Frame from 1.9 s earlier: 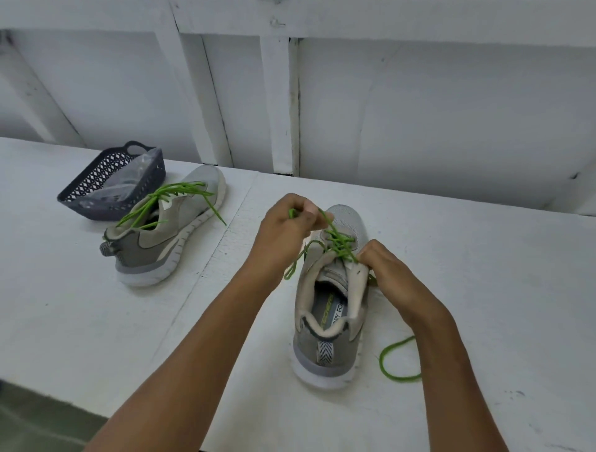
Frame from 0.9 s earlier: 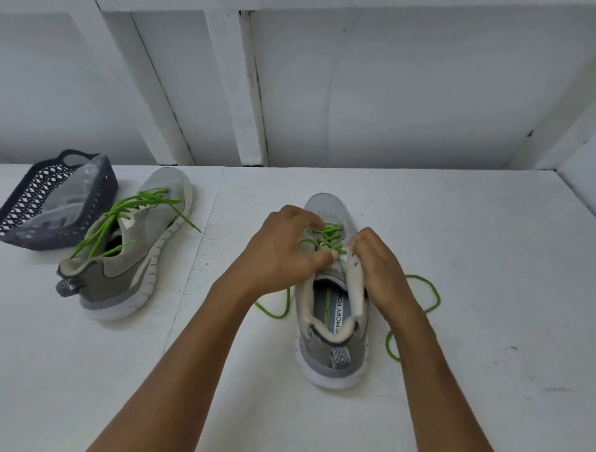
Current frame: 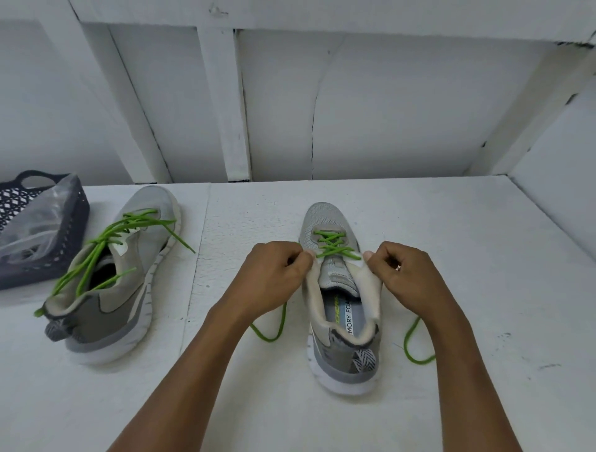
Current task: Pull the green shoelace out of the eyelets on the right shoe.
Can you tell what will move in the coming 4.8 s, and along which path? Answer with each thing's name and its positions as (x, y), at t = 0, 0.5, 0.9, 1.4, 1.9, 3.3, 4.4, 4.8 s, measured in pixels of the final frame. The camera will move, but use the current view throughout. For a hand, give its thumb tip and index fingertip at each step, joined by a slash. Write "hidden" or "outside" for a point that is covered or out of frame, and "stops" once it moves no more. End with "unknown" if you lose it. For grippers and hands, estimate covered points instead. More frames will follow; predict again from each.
green shoelace: (333, 246) (332, 245) (332, 241) (332, 244) (349, 251) (360, 234) (368, 222) (388, 251)
grey sneaker: (339, 296) (339, 297) (339, 297) (340, 299) (342, 302) (339, 283) (340, 272) (341, 272)
left hand: (309, 250)/(286, 274) (317, 248)/(291, 273) (318, 248)/(298, 274) (315, 247)/(304, 275) (315, 247)/(307, 277) (314, 235)/(311, 254) (315, 230)/(309, 250) (325, 226)/(308, 239)
right hand: (365, 253)/(382, 275) (356, 256)/(331, 245) (358, 230)/(356, 235) (329, 252)/(330, 253) (360, 226)/(362, 235) (342, 201)/(344, 211) (372, 174)/(378, 185) (347, 217)/(360, 226)

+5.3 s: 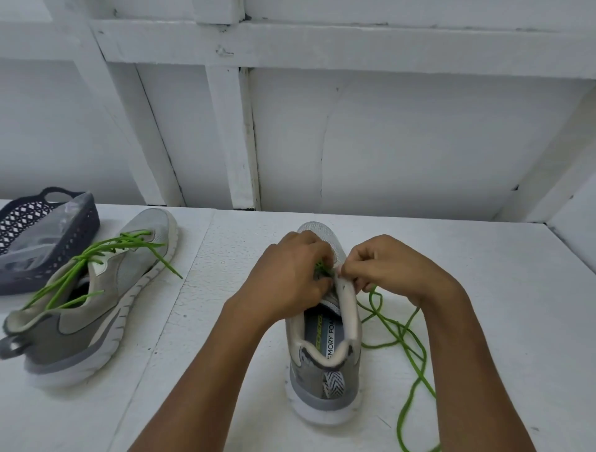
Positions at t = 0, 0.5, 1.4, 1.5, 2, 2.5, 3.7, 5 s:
green shoelace: (382, 315) (374, 306) (322, 260) (319, 258) (319, 266) (322, 260) (301, 254) (319, 261)
left hand: (331, 276)/(331, 259) (307, 245)/(306, 249) (305, 222)/(306, 231) (283, 206)/(287, 217) (330, 277)/(329, 266) (315, 242)/(319, 247) (265, 199)/(270, 204) (293, 260)/(278, 273)
right hand: (338, 270)/(346, 282) (332, 268)/(342, 279) (331, 267)/(341, 279) (330, 267)/(341, 278) (331, 269)/(341, 278) (331, 270)/(337, 270) (334, 271)/(337, 273) (348, 270)/(358, 275)

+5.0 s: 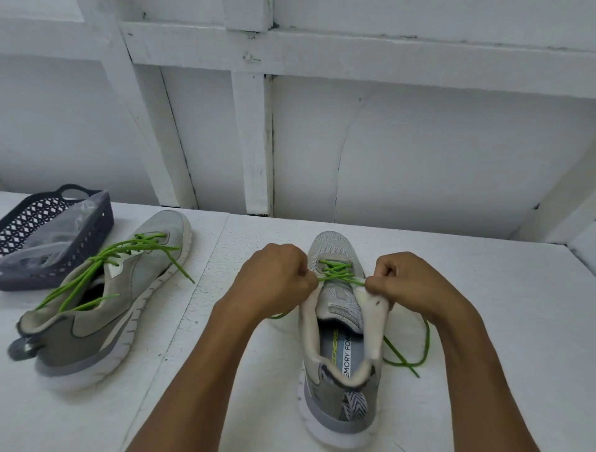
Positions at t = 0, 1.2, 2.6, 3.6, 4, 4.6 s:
green shoelace: (337, 274) (343, 266) (345, 269) (347, 271) (372, 273) (374, 289)
left hand: (310, 272)/(294, 284) (312, 271)/(299, 286) (316, 272)/(308, 287) (316, 269)/(306, 285) (321, 266)/(306, 271) (313, 266)/(327, 250)
right hand: (365, 285)/(377, 291) (360, 241)/(358, 249) (329, 269)/(341, 280) (342, 249)/(348, 262) (376, 227)/(375, 242) (347, 275)/(373, 294)

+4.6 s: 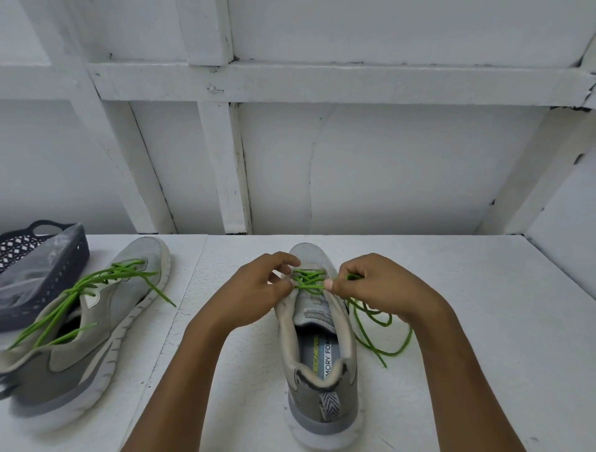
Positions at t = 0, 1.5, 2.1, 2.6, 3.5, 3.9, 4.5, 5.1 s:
green shoelace: (346, 291) (308, 282) (309, 283) (311, 276) (315, 278) (313, 278) (306, 276) (308, 279)
left hand: (290, 276)/(302, 259) (288, 268)/(266, 277) (307, 281)/(308, 281) (293, 258)/(298, 266) (313, 274)/(310, 280) (301, 276)/(296, 288) (274, 230)/(272, 242) (278, 277)/(278, 284)
right hand: (321, 281)/(346, 296) (320, 286)/(346, 291) (317, 286)/(341, 294) (334, 281)/(348, 297) (331, 284)/(344, 300) (329, 284)/(343, 300) (334, 285)/(346, 301) (337, 287)/(344, 300)

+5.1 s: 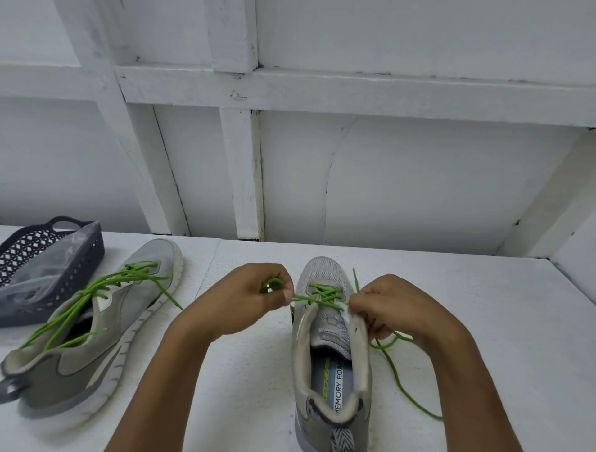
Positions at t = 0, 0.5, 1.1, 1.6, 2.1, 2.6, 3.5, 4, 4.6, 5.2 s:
green shoelace: (322, 296) (319, 299) (319, 292) (317, 296) (327, 293) (326, 296) (329, 293) (337, 294) (333, 296) (339, 293)
left hand: (291, 292)/(290, 300) (277, 246)/(268, 254) (281, 253)/(283, 262) (293, 270)/(284, 272) (324, 300)/(316, 298) (293, 296)/(292, 285) (295, 299)/(299, 295) (290, 300)/(295, 296) (301, 300)/(306, 301) (298, 300)/(305, 303)
right hand: (351, 306)/(358, 321) (351, 306)/(360, 322) (350, 304)/(358, 320) (325, 306)/(349, 309) (338, 306)/(339, 297) (352, 309)/(322, 292) (313, 298)/(315, 295) (333, 260)/(342, 279) (339, 273)/(336, 271) (343, 253)/(341, 268)

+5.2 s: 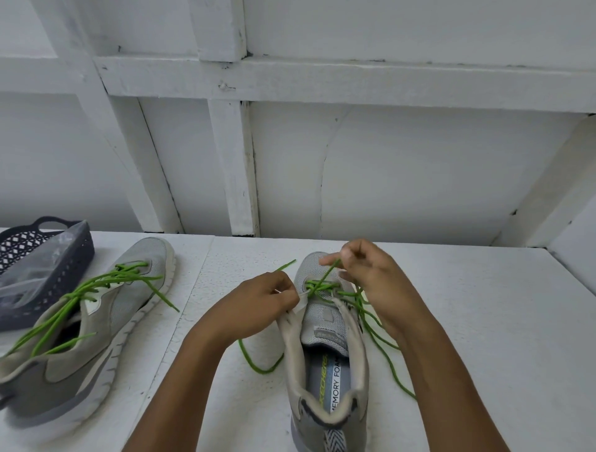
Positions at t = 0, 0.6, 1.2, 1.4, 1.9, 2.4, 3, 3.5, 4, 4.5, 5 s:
green shoelace: (335, 289) (340, 287) (343, 290) (348, 290) (362, 303) (363, 331) (377, 346) (380, 346) (377, 348) (375, 350) (313, 291)
left hand: (293, 297)/(301, 300) (294, 294)/(299, 300) (292, 293)/(301, 296) (292, 294)/(300, 297) (287, 295)/(296, 295) (274, 298)/(292, 294) (309, 313)/(318, 301) (303, 282)/(288, 292) (302, 285)/(304, 268) (319, 300)/(322, 299) (274, 245)/(278, 257)
right hand: (339, 248)/(338, 264) (324, 288)/(328, 295) (319, 297)/(329, 304) (320, 285)/(327, 293) (351, 244)/(361, 260) (311, 287)/(345, 308) (337, 298)/(352, 317) (342, 305)/(356, 325) (338, 307)/(355, 324) (333, 307)/(349, 321) (342, 306)/(354, 325)

